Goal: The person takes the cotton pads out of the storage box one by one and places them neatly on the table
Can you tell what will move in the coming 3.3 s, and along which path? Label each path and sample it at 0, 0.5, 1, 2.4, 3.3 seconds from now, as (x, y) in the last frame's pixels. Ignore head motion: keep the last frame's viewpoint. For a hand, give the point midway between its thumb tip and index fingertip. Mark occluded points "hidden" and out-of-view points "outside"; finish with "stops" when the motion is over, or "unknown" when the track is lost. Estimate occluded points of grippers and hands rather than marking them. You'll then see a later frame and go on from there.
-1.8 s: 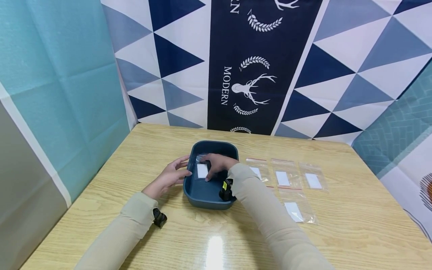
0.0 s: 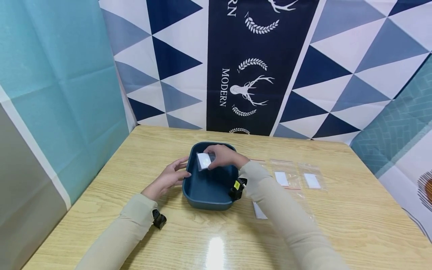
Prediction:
white cotton pad in clear zip bag: (204, 160) (212, 159) (223, 158) (287, 188) (322, 207)
right hand: (213, 161) (219, 159) (231, 158) (294, 188) (329, 207)

